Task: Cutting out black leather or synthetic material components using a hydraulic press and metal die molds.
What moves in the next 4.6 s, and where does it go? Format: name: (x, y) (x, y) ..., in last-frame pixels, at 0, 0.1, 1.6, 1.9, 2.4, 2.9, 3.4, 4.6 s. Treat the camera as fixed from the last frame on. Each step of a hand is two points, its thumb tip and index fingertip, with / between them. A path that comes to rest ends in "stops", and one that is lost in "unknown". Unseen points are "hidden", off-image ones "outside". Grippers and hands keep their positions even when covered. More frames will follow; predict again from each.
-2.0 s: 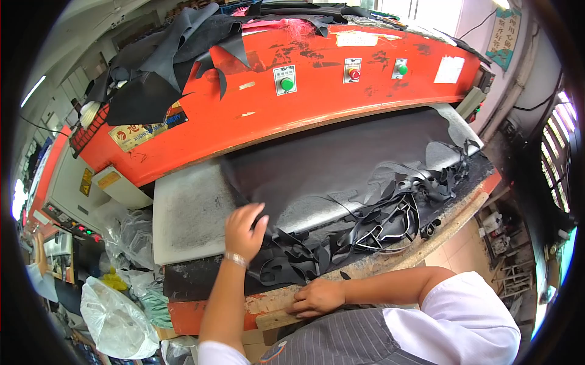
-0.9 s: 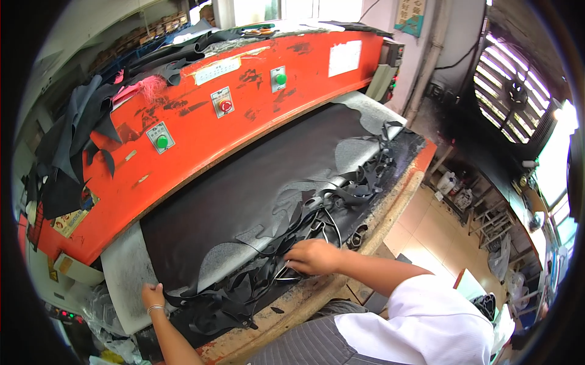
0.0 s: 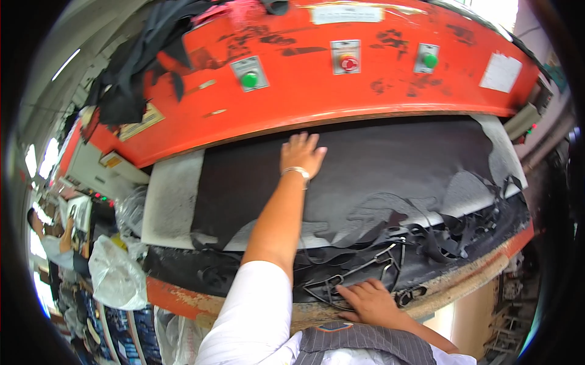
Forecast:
curved metal cutting die: (358, 276) (360, 278) (315, 221) (327, 240) (332, 245) (276, 213) (231, 199) (232, 198)
left hand: (322, 150)/(313, 135) (265, 161)/(254, 150) (208, 226)/(209, 218) (209, 228)/(208, 220) (210, 229)/(201, 218) (204, 224)/(198, 219) (208, 203)/(196, 184) (201, 192)/(190, 173)
right hand: (343, 315)/(341, 288) (363, 313)/(361, 285) (300, 259)/(308, 236) (305, 275)/(313, 254) (308, 270)/(316, 257) (268, 249)/(277, 226) (231, 227)/(234, 205) (257, 221)/(261, 194)

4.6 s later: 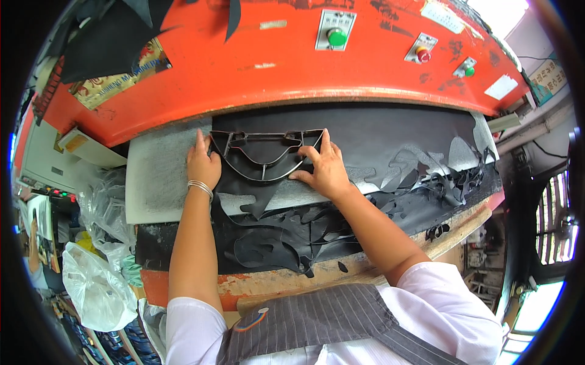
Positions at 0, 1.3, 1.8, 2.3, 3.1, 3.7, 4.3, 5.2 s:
curved metal cutting die: (266, 153) hidden hidden hidden (300, 125) (295, 118) (295, 119) hidden
sliding press table with white cutting board: (315, 196) (272, 154) (238, 150) (325, 179) stops
left hand: (211, 153)/(197, 128) (370, 236)/(355, 233) (372, 259)/(352, 250) (288, 293)/(278, 287) (250, 150)/(244, 135) (242, 139)/(238, 136) (241, 139)/(238, 137) (356, 165)/(338, 176)

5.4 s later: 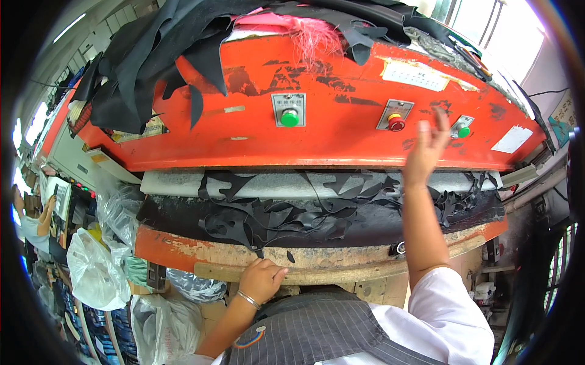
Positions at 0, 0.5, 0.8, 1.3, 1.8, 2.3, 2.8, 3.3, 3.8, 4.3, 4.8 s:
curved metal cutting die: hidden (280, 169) (268, 170) (245, 258) (297, 228) (363, 239) (352, 171) (344, 167) (345, 171) (349, 171) hidden
sliding press table with white cutting board: (324, 210) (319, 217) (314, 213) (333, 209) (333, 209) (333, 209) (333, 209) (333, 209) (333, 209) (329, 219) (357, 217)
curved black leather cutout: hidden hidden hidden (242, 267) (290, 238) (333, 268) (295, 272) stops
left hand: (288, 270)/(283, 272) (288, 283)/(281, 286) (286, 300)/(282, 301) (204, 237)/(234, 249) (286, 239)/(304, 235) (325, 259)/(337, 259) (280, 236)/(267, 225) (325, 197)/(321, 190) (328, 199)/(323, 193) (324, 196)/(320, 191) (302, 126)/(299, 135)
right hand: (417, 124)/(433, 111) (307, 185)/(320, 158) (286, 190)/(295, 160) (256, 256)/(245, 247) (314, 294)/(322, 233) (387, 288)/(375, 247) (366, 201)/(360, 177) (361, 193)/(364, 164) (366, 193)/(376, 180) (365, 195)/(374, 176) (478, 113)/(498, 112)

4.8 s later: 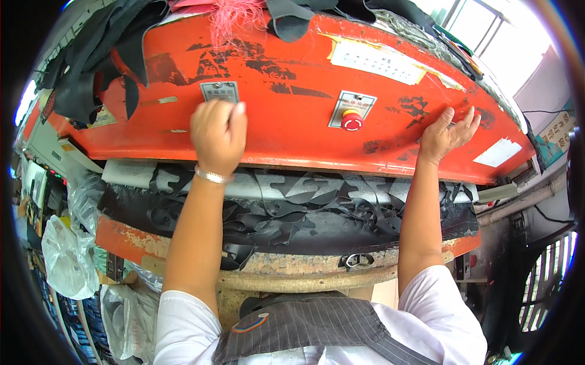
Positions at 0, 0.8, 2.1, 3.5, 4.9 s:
sliding press table with white cutting board: (292, 210) (236, 241) (297, 202) (297, 202) (292, 208)
left hand: (238, 109)/(234, 118) (309, 294)/(303, 290) (280, 187)/(280, 176) (276, 158)/(273, 155) (290, 295)/(287, 291)
right hand: (446, 109)/(470, 109) (320, 306)/(319, 290) (339, 120)/(341, 116) (354, 173)/(359, 151) (300, 304)/(299, 290)

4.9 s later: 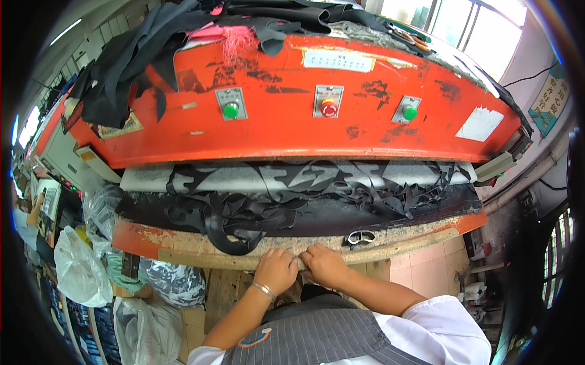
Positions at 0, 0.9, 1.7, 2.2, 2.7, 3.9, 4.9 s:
curved metal cutting die: hidden (317, 126) (371, 116) (377, 135) (378, 137) hidden (388, 123)
sliding press table with white cutting board: (302, 201) (311, 210) (311, 210) (311, 210) (311, 210) (311, 210) (328, 201)
left hand: (295, 262)/(292, 259) (273, 160)/(272, 147) (344, 126)/(357, 129) (358, 160)/(350, 146) (359, 159)/(354, 150) (241, 99)/(239, 114) (357, 200)/(350, 205)
right hand: (306, 273)/(305, 257) (335, 144)/(342, 123) (371, 168)/(372, 138) (393, 157)/(383, 142) (391, 158)/(395, 146) (401, 117)/(410, 111) (402, 173)/(396, 168)

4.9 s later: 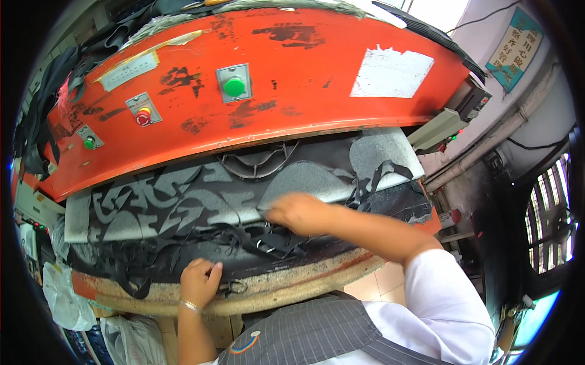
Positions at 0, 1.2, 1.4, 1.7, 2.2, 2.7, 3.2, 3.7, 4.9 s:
curved metal cutting die: (258, 159) (286, 150) (292, 148) (290, 149) (291, 148) hidden hidden hidden (294, 253)
sliding press table with white cutting board: (251, 219) (261, 229) (261, 229) (261, 229) (261, 229) (261, 229) (261, 229) (254, 229) (316, 198)
left hand: (221, 268)/(217, 271) (243, 176)/(239, 171) (243, 175)/(239, 171) (241, 173)/(238, 170) (244, 173)/(240, 170) (119, 169)/(101, 169) (212, 280)/(212, 275) (288, 303)/(284, 297) (252, 217)/(283, 233)
right hand: (280, 227)/(273, 220) (305, 137)/(307, 135) (318, 163)/(321, 137) (321, 169)/(323, 143) (323, 169)/(326, 144) (261, 159)/(275, 131) (276, 282)/(277, 261) (302, 304)/(299, 292) (309, 239)/(299, 229)

